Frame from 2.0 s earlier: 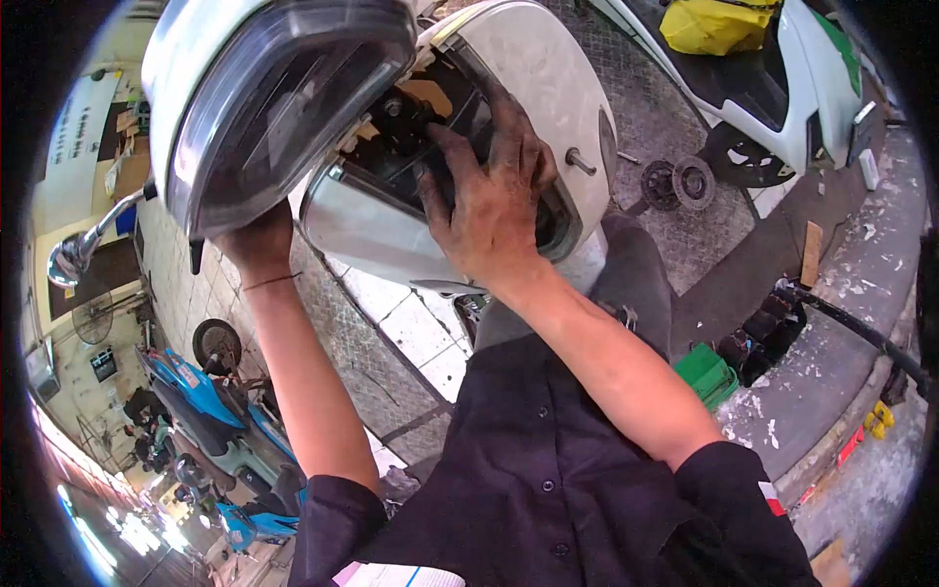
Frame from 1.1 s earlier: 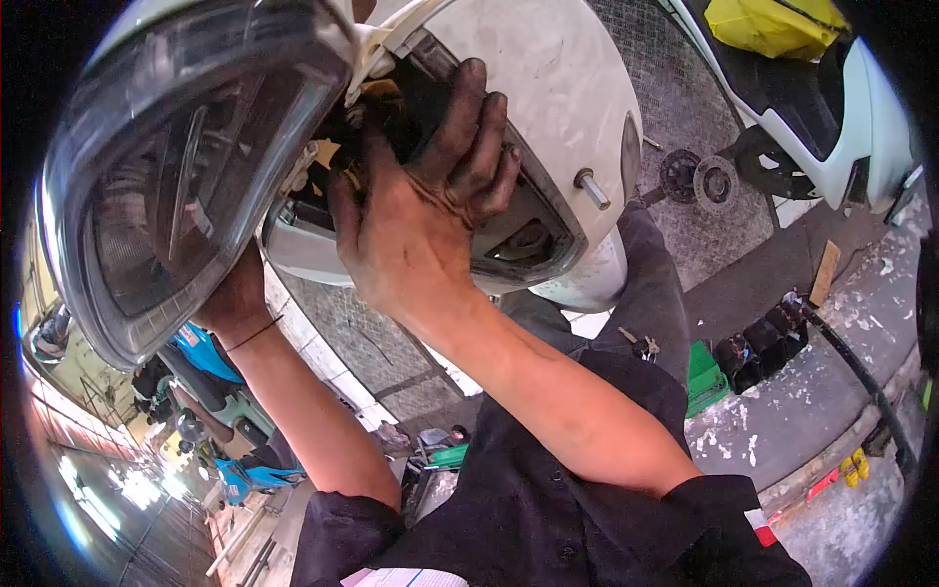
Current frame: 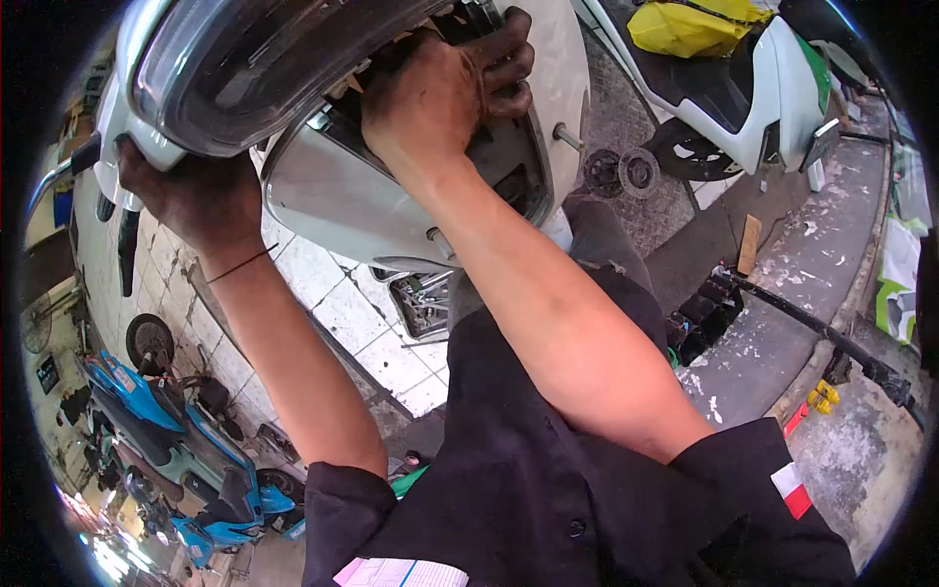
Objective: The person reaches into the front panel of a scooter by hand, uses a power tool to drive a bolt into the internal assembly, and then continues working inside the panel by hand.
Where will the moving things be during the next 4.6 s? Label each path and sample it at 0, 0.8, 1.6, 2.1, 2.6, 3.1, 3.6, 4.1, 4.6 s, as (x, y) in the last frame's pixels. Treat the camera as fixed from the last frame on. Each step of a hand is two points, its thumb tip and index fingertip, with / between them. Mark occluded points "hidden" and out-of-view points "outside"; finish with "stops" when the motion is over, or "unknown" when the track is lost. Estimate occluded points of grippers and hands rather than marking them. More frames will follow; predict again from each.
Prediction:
white scooter handlebar with headlight: (198, 37) (232, 17) (252, 25) outside outside stops
left hand: (121, 141)/(154, 77) (124, 141)/(173, 82) (152, 138)/(187, 92) (475, 14)/(308, 36) (522, 201)/(522, 164) (469, 88)/(471, 99) (506, 57)/(472, 70) (443, 49)/(424, 80) (406, 60)/(385, 86)
right hand: (419, 60)/(470, 19) (391, 66)/(446, 12) (401, 62)/(429, 28) (473, 48)/outside (465, 27)/outside (459, 25)/outside (495, 13)/outside (503, 19)/outside (529, 14)/outside

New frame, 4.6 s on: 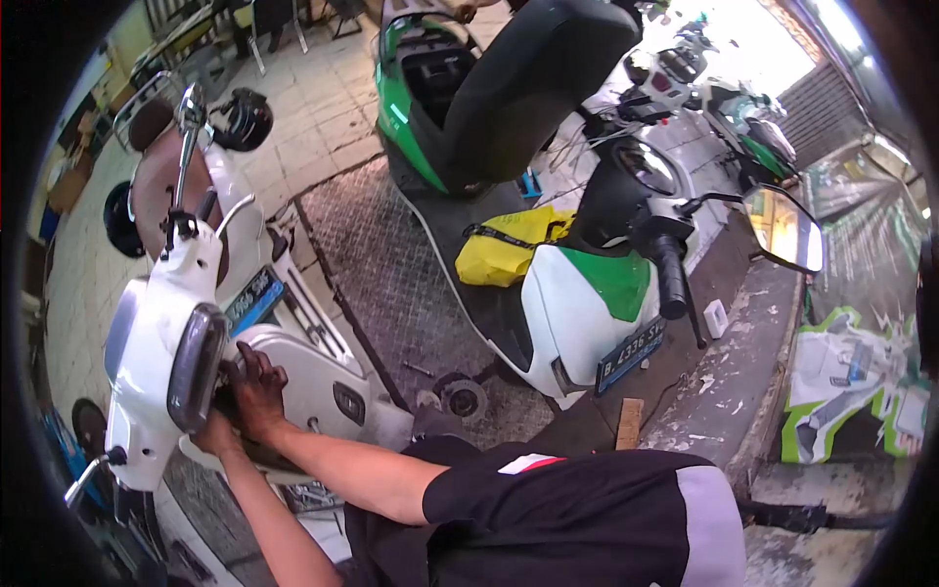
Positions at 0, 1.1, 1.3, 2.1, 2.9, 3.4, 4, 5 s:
left hand: (205, 392)/(205, 395) (226, 385)/(213, 378) (226, 388)/(212, 380) (228, 389)/(214, 378) stops

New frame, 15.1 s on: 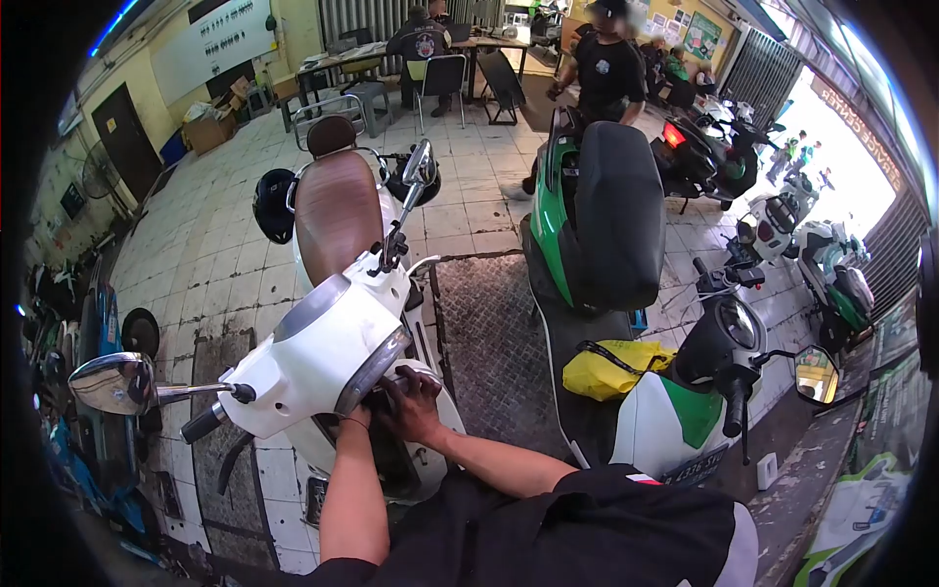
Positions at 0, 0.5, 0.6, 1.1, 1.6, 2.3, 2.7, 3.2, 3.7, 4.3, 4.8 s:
left hand: (352, 368)/(351, 355) (355, 379)/(352, 363) (361, 388)/(353, 367) (344, 377)/(349, 365) (359, 390)/(352, 375) (370, 410)/(365, 388) (348, 393)/(353, 383) (344, 390)/(350, 381) (342, 394)/(344, 381) (351, 394)/(346, 386) (362, 413)/(359, 398)
right hand: (381, 409)/(381, 376) (377, 411)/(375, 376) (376, 413)/(369, 382) (375, 411)/(364, 384) (373, 410)/(369, 390) (373, 411)/(370, 393) (369, 412)/(366, 388) (367, 409)/(366, 385) (372, 409)/(369, 394) (369, 408)/(369, 387) (370, 409)/(366, 382)

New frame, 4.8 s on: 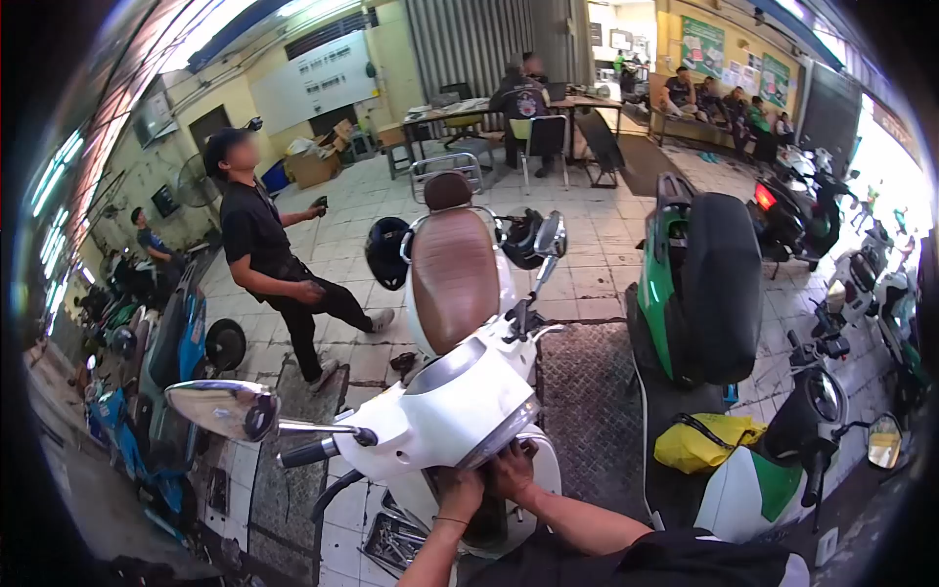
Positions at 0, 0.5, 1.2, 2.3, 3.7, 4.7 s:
left hand: (472, 467)/(471, 453) (472, 465)/(472, 448) (476, 447)/(473, 429) (465, 439)/(459, 431) (481, 492)/(486, 488) outside
right hand: (480, 464)/(482, 439) (485, 465)/(483, 447) (475, 463)/(480, 436) (477, 463)/(477, 442) (508, 461)/(497, 441) (575, 516)/(584, 511)

